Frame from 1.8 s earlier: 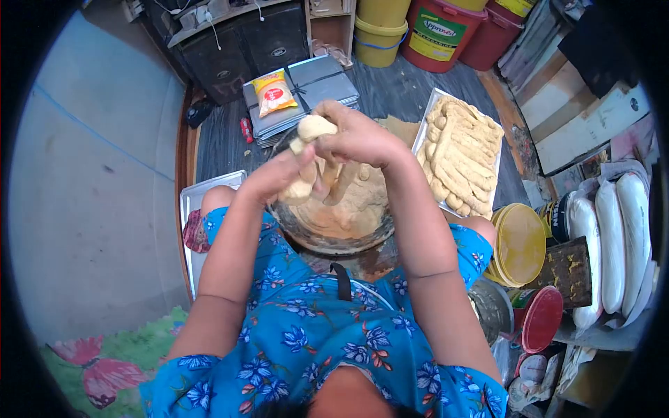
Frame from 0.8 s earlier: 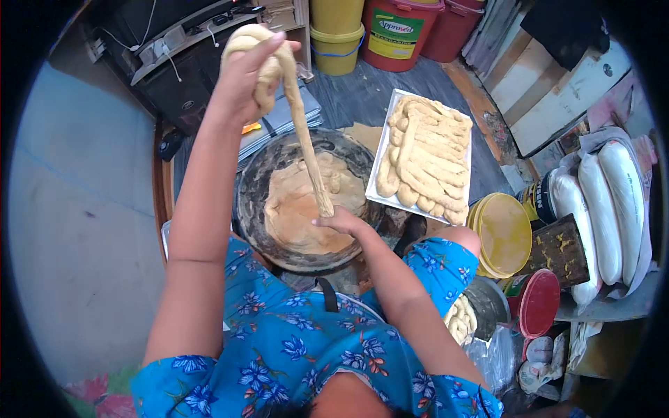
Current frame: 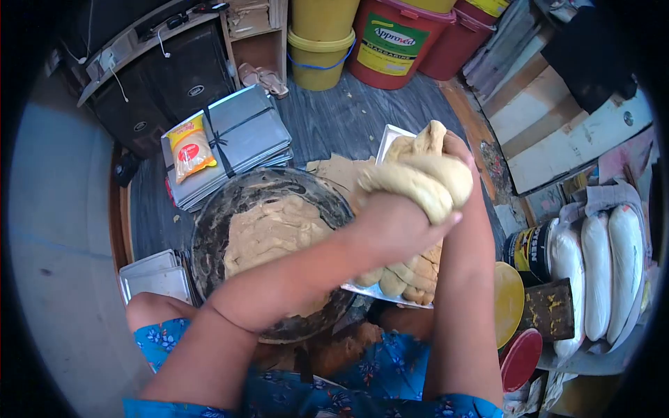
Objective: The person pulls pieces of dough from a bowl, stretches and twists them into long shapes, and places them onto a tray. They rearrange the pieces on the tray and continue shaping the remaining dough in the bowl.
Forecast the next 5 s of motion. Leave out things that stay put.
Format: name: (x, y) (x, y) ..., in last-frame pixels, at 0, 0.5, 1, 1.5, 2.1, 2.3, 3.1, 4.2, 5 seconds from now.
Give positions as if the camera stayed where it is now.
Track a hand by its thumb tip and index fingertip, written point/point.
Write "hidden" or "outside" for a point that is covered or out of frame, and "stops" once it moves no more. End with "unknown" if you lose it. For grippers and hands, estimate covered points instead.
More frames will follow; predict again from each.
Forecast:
long thick dough rope: (420, 178) (413, 212) (410, 217) (396, 229) (437, 244) (438, 243) (413, 221) (406, 218) (412, 214)
left hand: (449, 221)/(453, 174) (418, 261)/(420, 258) (416, 272)/(407, 269) (527, 302)/(522, 274) (519, 204)/(489, 188) (502, 195)/(476, 176) (497, 146)/(486, 146) (440, 158)/(444, 148) (202, 263)/(201, 241)
right hand: (432, 138)/(429, 131) (419, 142)/(424, 141) (424, 167)/(419, 148) (405, 216)/(411, 194) (491, 228)/(453, 217) (465, 237)/(440, 230) (422, 216)/(430, 201) (446, 195)/(452, 185) (276, 255)/(271, 231)

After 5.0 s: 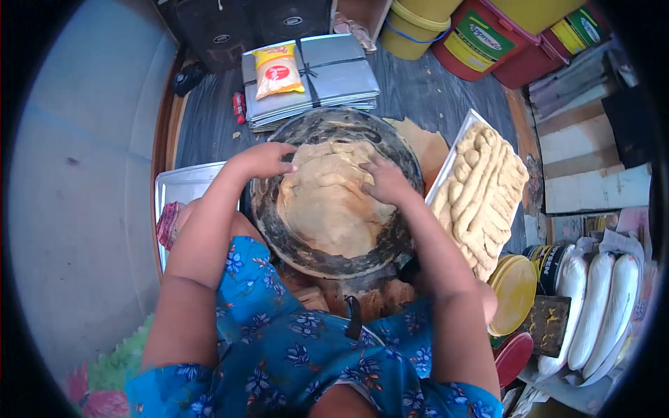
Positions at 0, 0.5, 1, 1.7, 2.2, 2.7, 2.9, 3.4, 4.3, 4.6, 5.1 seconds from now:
long thin dough rope: hidden hidden (317, 160) (308, 189) (297, 184) (336, 181) (344, 165) (343, 160) (332, 158) stops
left hand: (295, 172)/(294, 152) (277, 170)/(280, 150) (290, 162)/(293, 144) (284, 160)/(289, 141) stops
right hand: (365, 185)/(365, 162) (361, 185)/(375, 179) (312, 168)/(320, 159) (321, 164)/(337, 162) (302, 201)/(304, 190) (352, 189)/(344, 178) (352, 150)/(356, 142) (316, 182)/(318, 177) (312, 184)/(322, 177) (305, 182)/(314, 172) (352, 137)/(349, 134)

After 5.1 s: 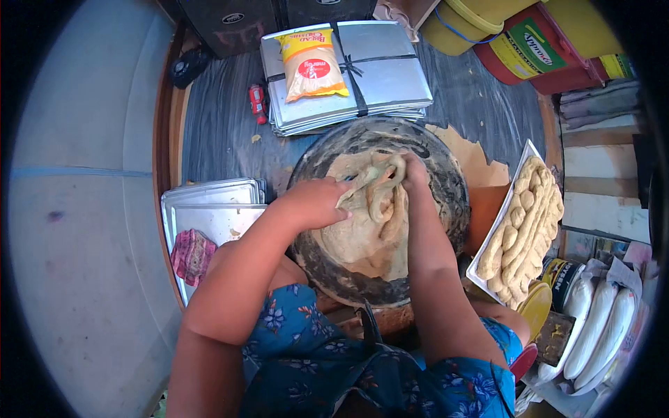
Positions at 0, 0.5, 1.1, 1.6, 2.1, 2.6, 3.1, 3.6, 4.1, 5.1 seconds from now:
long thin dough rope: (387, 188) (400, 234) (391, 219) (381, 244) (370, 231) (384, 227) (382, 239) (379, 237) (384, 239) (399, 247)
right hand: (403, 156)/(398, 151) (400, 246)/(401, 231) (392, 229)/(405, 226) (316, 271)/(311, 256) (373, 202)/(377, 201) (387, 188)/(386, 192) (467, 159)/(470, 155) (389, 192)/(393, 194) (388, 218)/(394, 209) (404, 227)/(404, 215)

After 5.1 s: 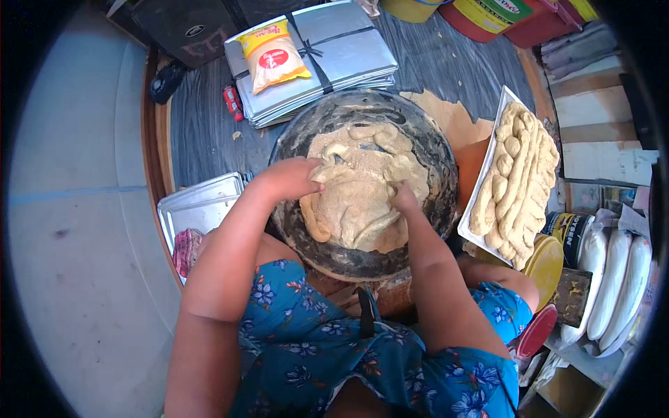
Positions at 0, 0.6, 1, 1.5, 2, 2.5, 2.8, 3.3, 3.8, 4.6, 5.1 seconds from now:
long thin dough rope: (385, 214) (396, 211) (384, 212) (405, 220) (340, 232) (349, 220) (362, 218) (362, 218) (344, 228) (370, 158) (521, 264)
left hand: (320, 188)/(318, 160) (324, 189)/(321, 162) (325, 193)/(320, 166) (324, 191)/(321, 165) (325, 191)/(322, 163) (328, 190)/(325, 162) (327, 190)/(325, 163) (325, 200)/(322, 169) (332, 231)/(336, 193) unknown
right hand: (391, 195)/(389, 184) (411, 205)/(411, 206) (392, 195)/(395, 186) (414, 230)/(416, 228) (344, 240)/(346, 227) (339, 207)/(349, 184) (388, 237)/(399, 214) (381, 221)/(399, 207) (342, 236)/(346, 227) (385, 253)/(386, 246) (568, 227)/(572, 202)

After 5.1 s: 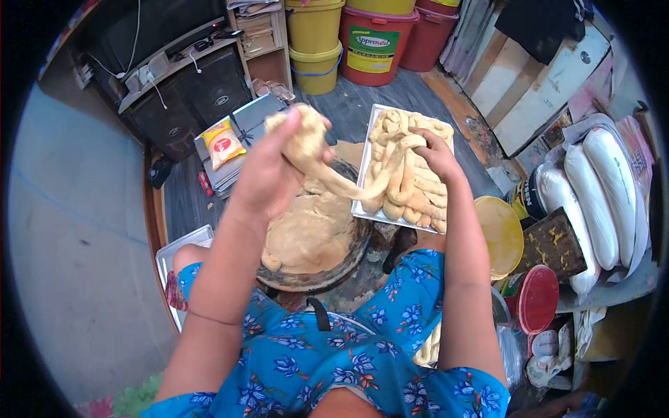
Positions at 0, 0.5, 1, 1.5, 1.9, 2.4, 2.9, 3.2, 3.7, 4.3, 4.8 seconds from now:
long thin dough rope: (337, 178) (399, 205) (412, 194) (428, 172) (420, 176) (419, 178) (419, 163) stops
crumb-coated dough strip: (270, 253) (270, 253) (270, 253) (270, 253) (270, 253) (270, 253) (270, 253) (265, 246) (277, 211) (271, 229) (267, 230)
left hand: (284, 106)/(322, 121) (406, 190)/(420, 201) (428, 126)/(451, 148) (453, 127)/(445, 120) (435, 129)/(441, 112) (429, 139)/(426, 124) (264, 214)/(260, 215) (271, 228)/(269, 225) (284, 215)/(286, 213) (278, 225)/(274, 222) (277, 222)/(273, 216)
right hand: (414, 149)/(409, 132) (422, 156)/(435, 145) (414, 159)/(416, 146) (432, 170)/(437, 167) (427, 181)/(431, 164) (430, 162)/(436, 154) (351, 182)/(338, 168) (327, 255)/(313, 245) (337, 237)/(330, 236) (334, 235)/(322, 226) (329, 237)/(319, 225)

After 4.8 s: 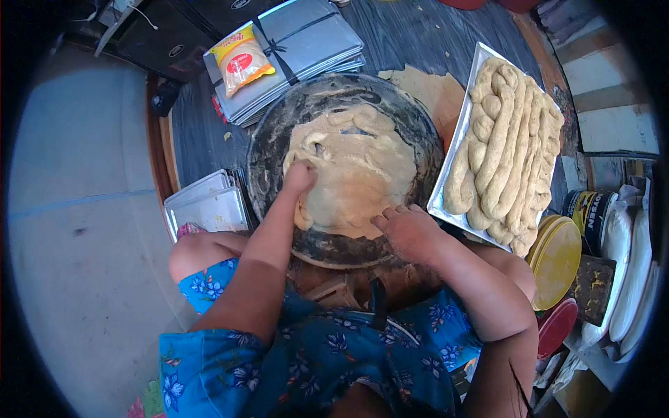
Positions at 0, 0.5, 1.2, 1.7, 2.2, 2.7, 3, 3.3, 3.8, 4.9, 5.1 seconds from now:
crumb-coated dough strip: (299, 180) (302, 174) (305, 172) (306, 182) (310, 180) (311, 182) (308, 183) (305, 188) (314, 194) (346, 154) (338, 156)
left hand: (313, 173)/(309, 163) (335, 194)/(329, 182) (331, 191)/(325, 181) (336, 205)/(333, 198) (327, 207)/(317, 181) (324, 200)/(317, 193) (321, 202)/(305, 190) (337, 217)/(326, 198) (317, 183)/(316, 175) (326, 161)/(324, 160) (314, 157)/(313, 157)
right hand: (390, 245)/(378, 220) (389, 241)/(376, 218) (386, 237)/(375, 220) (389, 234)/(378, 220) (385, 231)/(376, 220) (384, 232)/(374, 218) (386, 228)/(376, 220) (381, 240)/(369, 215) (329, 210)/(331, 179) (372, 136)/(397, 111) (378, 134)/(408, 115)

